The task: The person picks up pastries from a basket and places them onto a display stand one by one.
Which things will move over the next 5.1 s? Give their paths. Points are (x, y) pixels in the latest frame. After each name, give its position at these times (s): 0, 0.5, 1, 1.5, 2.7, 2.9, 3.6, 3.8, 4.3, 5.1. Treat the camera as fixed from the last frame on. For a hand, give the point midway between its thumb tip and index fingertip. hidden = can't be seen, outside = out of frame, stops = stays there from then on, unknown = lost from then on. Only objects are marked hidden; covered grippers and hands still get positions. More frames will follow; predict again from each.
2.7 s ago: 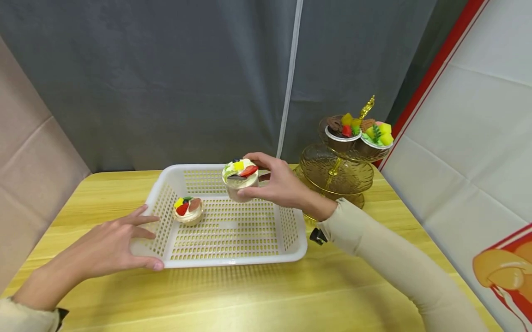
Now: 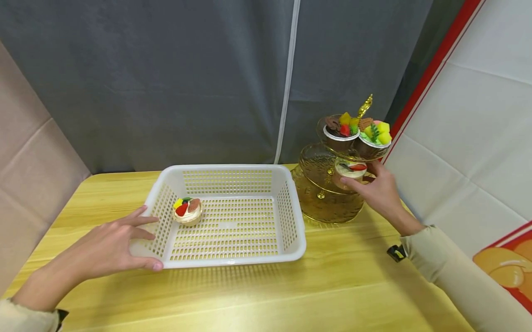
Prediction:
right hand: (350, 169) (353, 169) (357, 170) (368, 176) (256, 181) (244, 180) (209, 185) (203, 189) (192, 205) (182, 215)

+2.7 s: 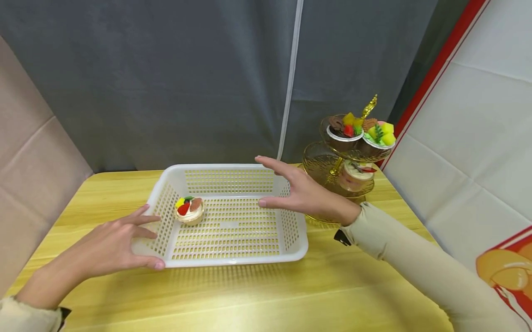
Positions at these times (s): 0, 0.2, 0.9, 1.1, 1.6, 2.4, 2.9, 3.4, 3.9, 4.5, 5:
cream tart with strawberry, yellow fruit and brown biscuit: (190, 210) (190, 210) (190, 210) (190, 210) (190, 210) (189, 209) (188, 210) (198, 201) (212, 189) (235, 178) (271, 175)
right hand: (257, 180) (246, 180) (210, 184) (204, 189) (193, 205) (184, 215) (184, 213) (195, 204) (207, 191) (230, 180) (266, 177)

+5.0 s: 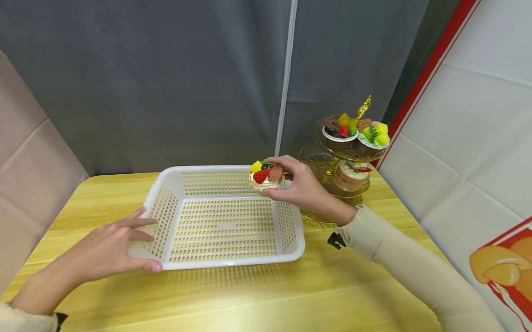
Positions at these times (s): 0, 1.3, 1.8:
cream tart with strawberry, yellow fruit and brown biscuit: (267, 176) (326, 170) (324, 173)
right hand: (263, 178) (325, 171) (325, 173)

